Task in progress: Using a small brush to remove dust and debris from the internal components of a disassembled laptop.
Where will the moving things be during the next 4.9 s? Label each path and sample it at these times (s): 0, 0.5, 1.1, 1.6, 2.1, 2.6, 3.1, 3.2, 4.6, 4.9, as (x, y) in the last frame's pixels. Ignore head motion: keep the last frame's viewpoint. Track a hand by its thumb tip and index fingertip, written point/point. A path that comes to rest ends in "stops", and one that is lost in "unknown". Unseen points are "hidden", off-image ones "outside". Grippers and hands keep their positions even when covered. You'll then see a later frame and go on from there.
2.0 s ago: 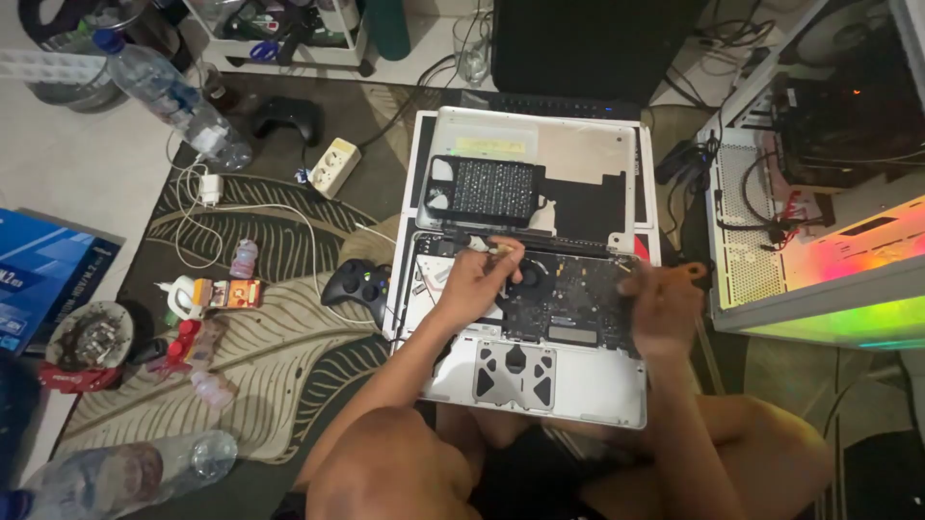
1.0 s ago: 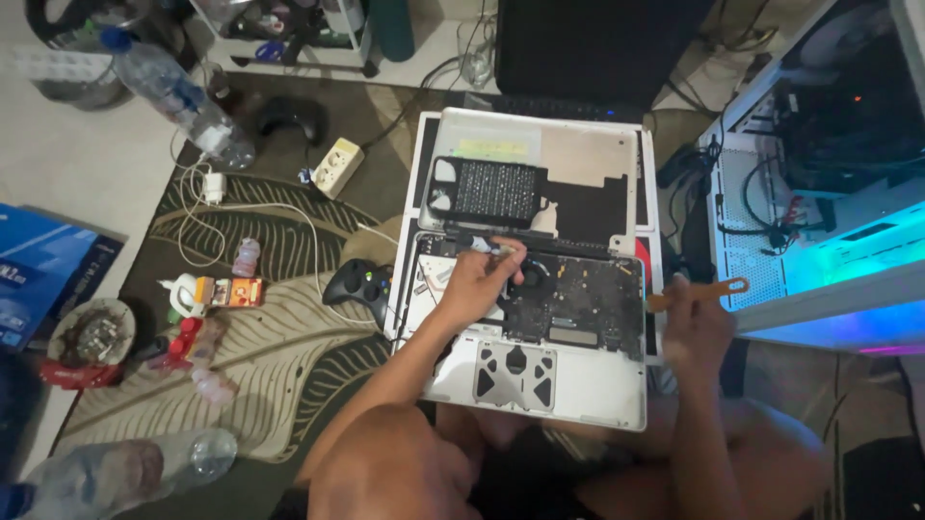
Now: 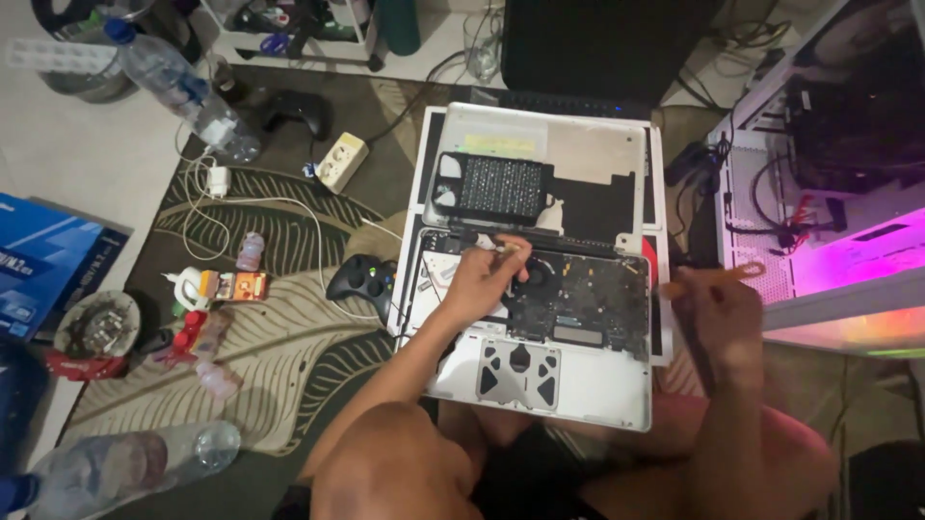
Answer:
small orange-handled brush: (708, 280) (650, 292) (664, 257) (597, 280) (630, 262) (555, 304) (622, 267) stops
right hand: (674, 279)/(674, 294) (629, 288)/(627, 313) (639, 256)/(652, 265) (574, 281)/(579, 309) (600, 256)/(608, 266) (533, 313)/(533, 320) (591, 256)/(594, 279) (599, 255)/(601, 279) (605, 259)/(591, 270) (605, 258)/(590, 267)

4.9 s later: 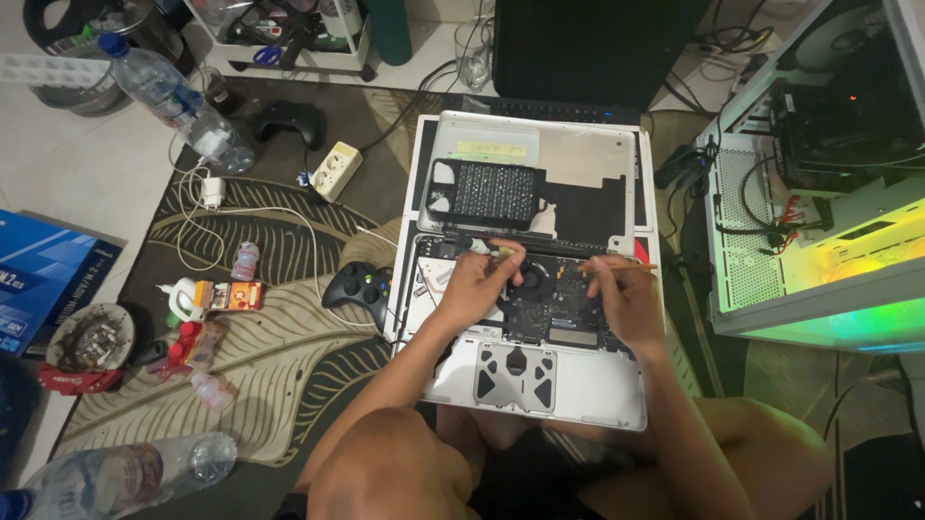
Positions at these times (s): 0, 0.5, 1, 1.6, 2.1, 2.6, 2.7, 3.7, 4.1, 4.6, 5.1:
left hand: (515, 263)/(520, 280) (520, 260)/(527, 272) (519, 261)/(526, 267) (518, 260)/(522, 280) (518, 261)/(519, 288) (518, 261)/(524, 271) (518, 262)/(524, 273) (517, 263)/(519, 287) (523, 262)/(524, 289) (518, 240)/(526, 241) (512, 249)/(518, 248)
right hand: (596, 260)/(582, 270) (595, 261)/(582, 274) (594, 262)/(583, 277) (593, 262)/(581, 274) (592, 262)/(580, 273) (592, 262)/(579, 281) (592, 262)/(580, 280) (593, 262)/(580, 272) (590, 260)/(584, 290) (580, 261)/(572, 270) (575, 267)/(582, 262)

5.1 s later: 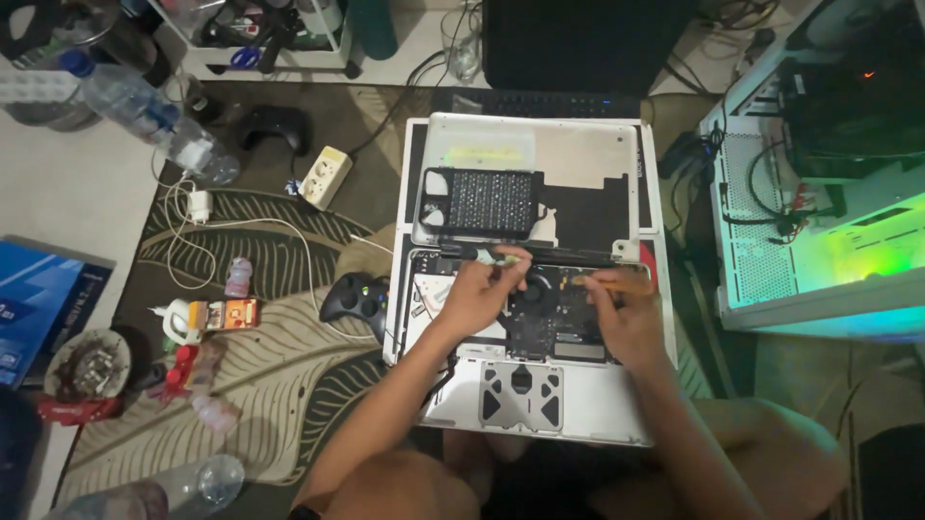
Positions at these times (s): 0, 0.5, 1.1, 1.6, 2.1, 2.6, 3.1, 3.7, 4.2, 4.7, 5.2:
small orange-handled brush: (611, 285) (615, 290) (610, 289) (609, 288) (608, 289) (609, 289) (609, 289) (608, 289) (608, 289) (606, 283) (586, 230)
small silver and black screwdriver: (496, 260) (498, 261) (496, 262) (495, 260) (495, 260) (495, 260) (495, 261) (495, 261) (495, 260) (497, 259) (498, 216)
left hand: (516, 271)/(523, 269) (526, 269)/(525, 297) (525, 270)/(531, 282) (524, 269)/(531, 279) (522, 270)/(529, 279) (522, 272)/(529, 269) (523, 271)/(530, 265) (522, 270)/(529, 266) (523, 271)/(530, 265) (524, 269)/(531, 263) (515, 225)/(522, 232)
right hand: (584, 285)/(592, 280) (587, 286)/(584, 299) (585, 286)/(582, 299) (586, 286)/(583, 299) (586, 286)/(583, 298) (585, 287)/(581, 300) (585, 285)/(582, 300) (584, 287)/(580, 299) (585, 287)/(580, 298) (586, 277)/(584, 301) (572, 228)/(569, 247)

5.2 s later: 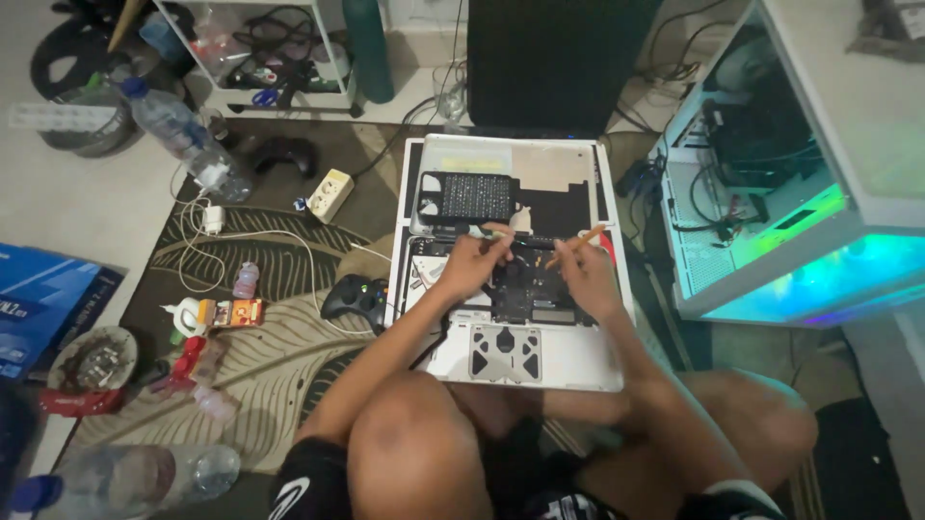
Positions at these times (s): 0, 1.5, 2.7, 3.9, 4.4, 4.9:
small orange-handled brush: (575, 246) (566, 196) (602, 280) (654, 292) (644, 303) (600, 311)
small silver and black screwdriver: (487, 235) (519, 154) (525, 243) stops
left hand: (504, 244)/(511, 250) (533, 166)/(539, 175) (556, 255)/(556, 262) stops
right hand: (561, 244)/(559, 263) (553, 205)/(550, 217) (591, 279)/(586, 292) (643, 284)/(638, 289) (632, 294)/(621, 308) (584, 308)/(582, 305)

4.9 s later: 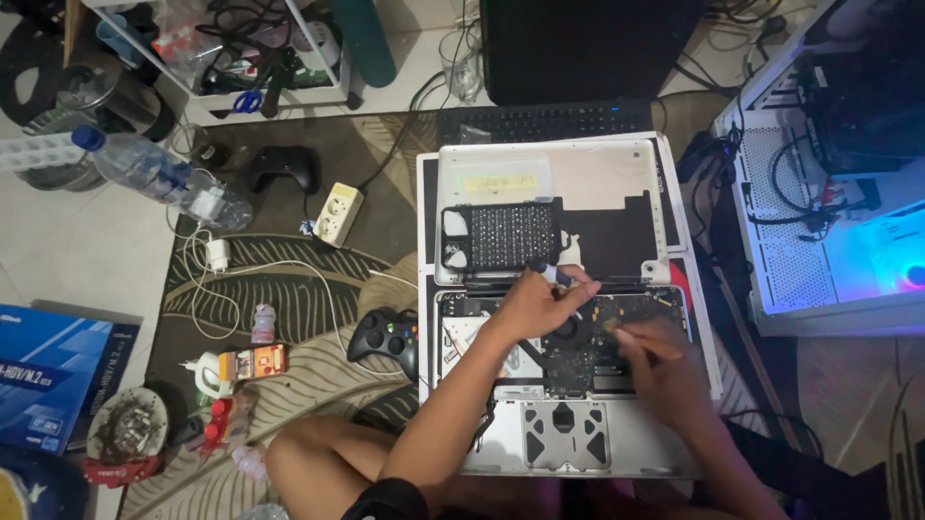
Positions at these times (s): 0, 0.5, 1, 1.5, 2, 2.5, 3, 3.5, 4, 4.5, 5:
small orange-handled brush: (645, 342) (635, 347) (702, 355) (719, 381) (728, 383) (722, 387) (713, 380) (672, 367) (657, 372) (627, 373) (599, 377)
right hand: (626, 340)/(623, 335) (614, 349)/(610, 347) (698, 349)/(681, 351) (708, 373)/(695, 370) (708, 376)/(700, 388) (711, 375)/(709, 381) (702, 374)/(696, 366) (653, 361)/(646, 368) (627, 364)/(626, 376) (601, 369)/(605, 384) (575, 375)/(570, 374)

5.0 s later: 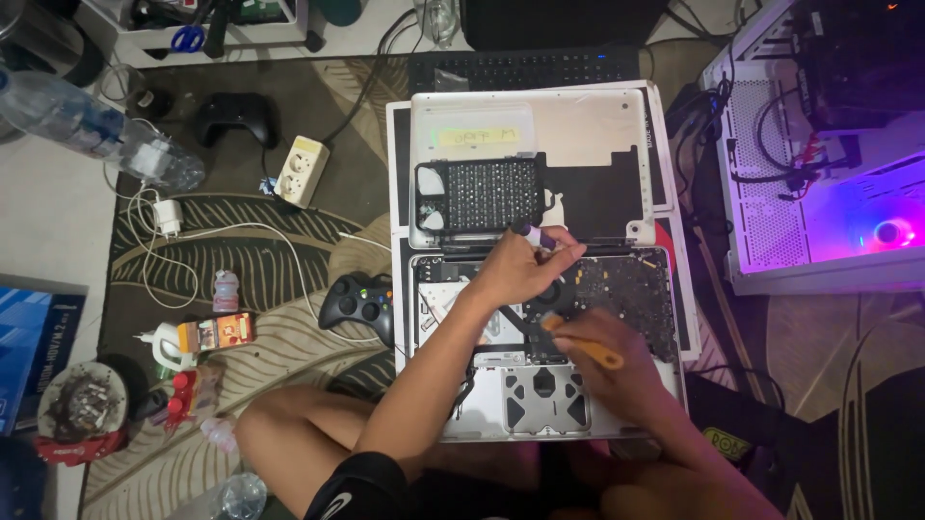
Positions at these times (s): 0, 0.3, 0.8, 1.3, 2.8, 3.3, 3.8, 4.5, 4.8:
small orange-handled brush: (584, 344) (569, 355) (591, 346) (597, 334) (603, 330) stops
right hand: (559, 343)/(554, 341) (542, 360)/(548, 365) (558, 345)/(562, 355) (573, 338)/(565, 338) (581, 335)/(569, 338) stops

